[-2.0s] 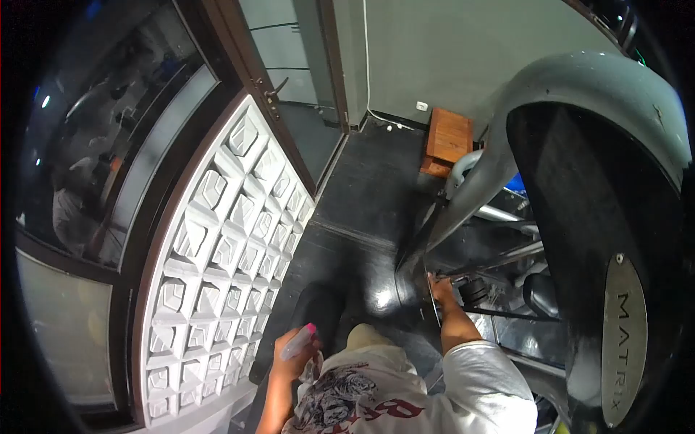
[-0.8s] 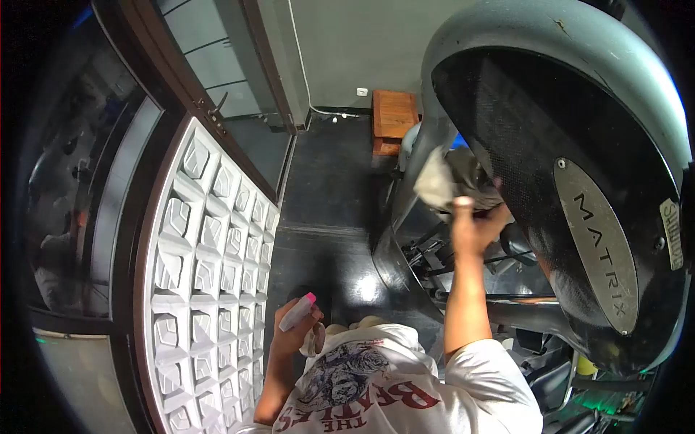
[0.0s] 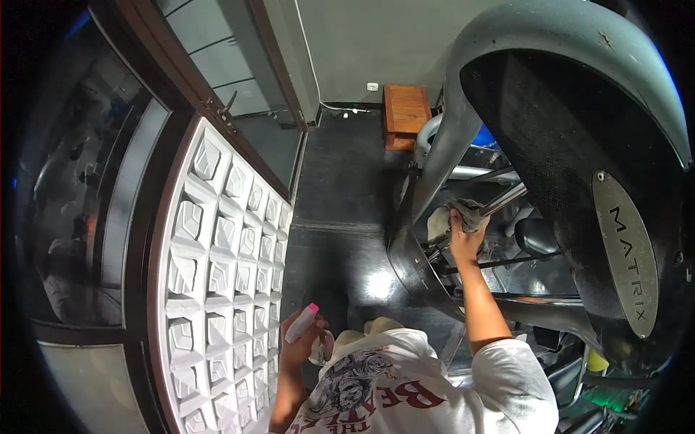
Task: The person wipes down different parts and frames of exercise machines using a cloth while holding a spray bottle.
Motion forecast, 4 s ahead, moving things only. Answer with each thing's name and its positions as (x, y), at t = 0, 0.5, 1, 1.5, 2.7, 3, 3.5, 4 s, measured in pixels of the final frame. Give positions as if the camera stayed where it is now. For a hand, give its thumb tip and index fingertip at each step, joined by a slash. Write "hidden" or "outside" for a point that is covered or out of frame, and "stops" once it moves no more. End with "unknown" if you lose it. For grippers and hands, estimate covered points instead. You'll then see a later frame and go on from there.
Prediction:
gray cleaning cloth: (454, 218) (452, 220) (450, 224) (444, 231) (437, 236) (466, 222) (437, 246) (430, 246)
left hand: (321, 324)/(319, 318) (316, 319)/(314, 314) (319, 314)/(317, 310) (322, 318)/(321, 315) (308, 332)/(307, 327) (316, 323)/(315, 319) (320, 320)/(319, 315) (314, 324)/(313, 318)
right hand: (455, 212)/(473, 203) (449, 219)/(459, 209) (446, 223)/(450, 215) (438, 231)/(444, 221) (427, 235)/(439, 228) (466, 199)/(484, 194) (429, 231)/(438, 224) (419, 253)/(424, 249)

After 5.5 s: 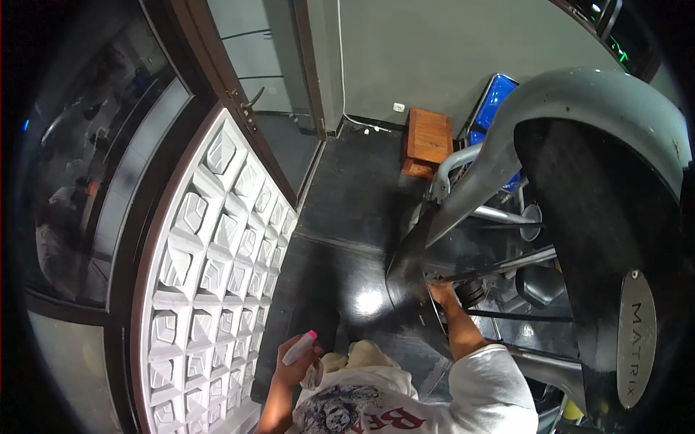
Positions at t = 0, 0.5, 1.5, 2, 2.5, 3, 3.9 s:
clear spray bottle with pink nozzle: (303, 354) (292, 364) (296, 350) (311, 345) (319, 345) (333, 336) (399, 195)
gray cleaning cloth: (433, 281) (446, 276) (465, 274) (498, 265) (457, 286) (450, 305) hidden
left hand: (316, 350)/(316, 345) (304, 359)/(304, 356) (312, 343)/(309, 339) (326, 340)/(325, 334) (336, 342)/(334, 340) (352, 334)/(350, 329) (461, 198)/(451, 197)
right hand: (423, 284)/(429, 272) (437, 273)/(447, 267) (464, 256)/(466, 259) (526, 232)/(531, 231) (452, 289)/(462, 277) (455, 298)/(460, 291) unknown

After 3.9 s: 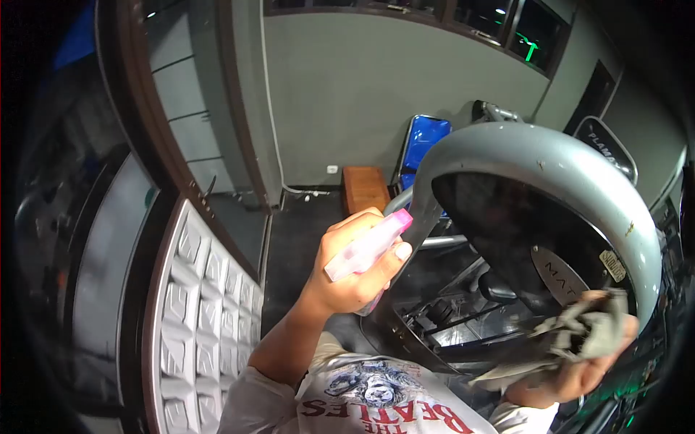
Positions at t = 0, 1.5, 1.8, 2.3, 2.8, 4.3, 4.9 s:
clear spray bottle with pink nozzle: (368, 256) (293, 183) (286, 196) (257, 202) (258, 215) (283, 217) (280, 219)
gray cleaning cloth: (573, 334) (470, 100) (400, 169) (519, 107) (405, 195) (493, 132) (578, 117)
left hand: (401, 248)/(396, 249) (308, 180)/(309, 183) (301, 195)/(304, 197) (269, 199)/(272, 201) (269, 212)/(273, 214) (294, 217)/(299, 217) (292, 220)/(293, 222)
right hand: (587, 345)/(609, 291) (484, 108)/(483, 85) (396, 189)/(403, 182) (530, 110)/(538, 97) (393, 213)/(401, 208) (482, 156)/(495, 129) (571, 118)/(589, 108)

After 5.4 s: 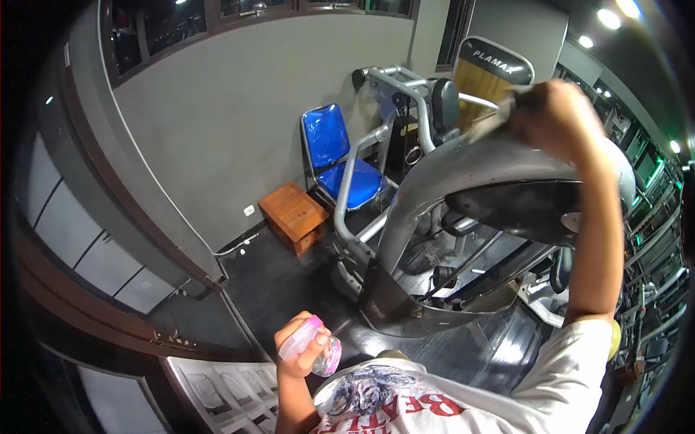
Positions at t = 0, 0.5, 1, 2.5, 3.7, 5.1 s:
clear spray bottle with pink nozzle: (311, 344) (308, 340) (322, 339) (394, 348) (398, 358) (398, 339)
gray cleaning cloth: (510, 112) (473, 188) (441, 239) (411, 229) (435, 221) (397, 276)
left hand: (322, 335)/(322, 335) (321, 333)/(323, 330) (336, 333)/(337, 332) (407, 337)/(405, 339) (414, 349)/(410, 350) (411, 326)/(405, 332)
right hand: (525, 118)/(533, 117) (384, 213)/(382, 206) (449, 235)/(461, 226) (402, 241)/(412, 227) (433, 218)/(436, 205) (400, 262)/(394, 262)

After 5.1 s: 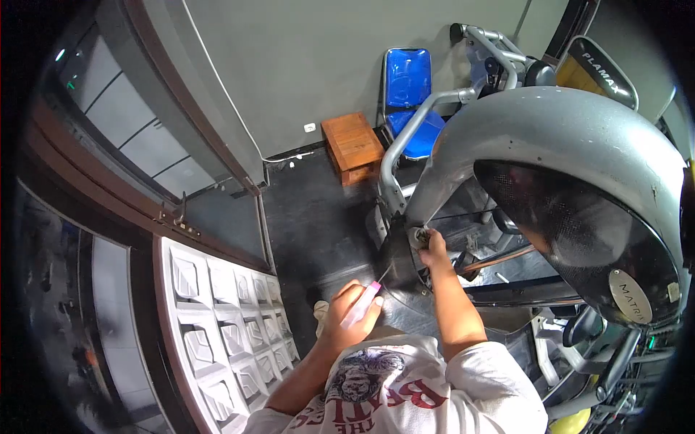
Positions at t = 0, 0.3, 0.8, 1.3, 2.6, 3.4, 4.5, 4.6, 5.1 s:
clear spray bottle with pink nozzle: (359, 307) (344, 311) (332, 312) (316, 317) (335, 310) (308, 312) (332, 311) (333, 311) (316, 318)
gray cleaning cloth: (417, 241) (428, 213) (414, 229) (465, 193) (418, 239) (416, 224) (467, 192) (455, 197) (425, 183)
left hand: (380, 301)/(370, 304) (360, 304)/(353, 310) (350, 306)/(343, 308) (334, 313)/(329, 314) (354, 305)/(348, 307) (326, 306)/(322, 307) (352, 306)/(345, 308) (352, 308)/(346, 309) (332, 314)/(328, 314)
right hand: (426, 228)/(420, 225) (441, 203)/(432, 197) (427, 221)/(423, 220) (467, 186)/(477, 173) (429, 223)/(423, 221) (426, 217)/(420, 210) (453, 190)/(483, 180) (439, 202)/(465, 189) (427, 207)/(428, 183)

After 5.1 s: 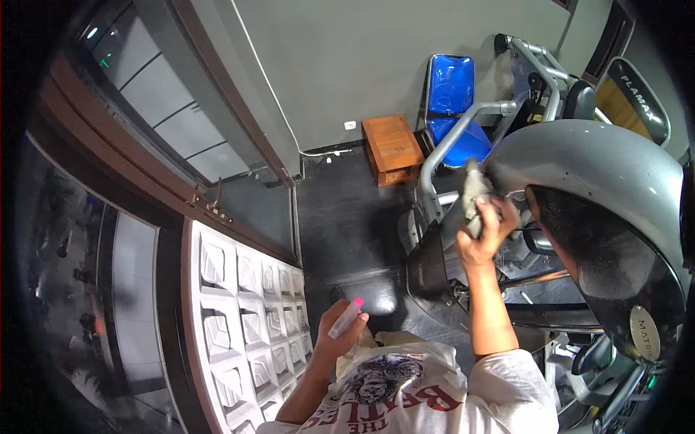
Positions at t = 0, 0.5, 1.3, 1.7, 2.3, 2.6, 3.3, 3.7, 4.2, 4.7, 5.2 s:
clear spray bottle with pink nozzle: (346, 320) (316, 324) (307, 328) (315, 325) (317, 338) (315, 339) (315, 338) (320, 334) (324, 328) (329, 317) (330, 315)
gray cleaning cloth: (474, 199) (466, 219) (498, 212) (456, 238) (463, 233) (503, 212) (523, 215) (489, 226) (455, 242) (491, 221) (446, 249)
left hand: (364, 317)/(359, 317) (332, 315)/(329, 317) (317, 315)/(315, 315) (325, 311)/(323, 307) (329, 326)/(325, 325) (327, 329)/(323, 326) (328, 328)/(324, 325) (334, 324)/(330, 322) (338, 319)/(335, 318) (340, 308)/(338, 307) (340, 305)/(338, 302)
right hand: (472, 222)/(477, 199) (465, 231)/(460, 212) (489, 220)/(514, 206) (459, 240)/(471, 231) (456, 231)/(469, 227) (504, 207)/(523, 200) (519, 199)/(541, 196) (480, 220)/(499, 215) (462, 237)/(472, 233) (481, 217)/(500, 210) (455, 240)/(449, 235)

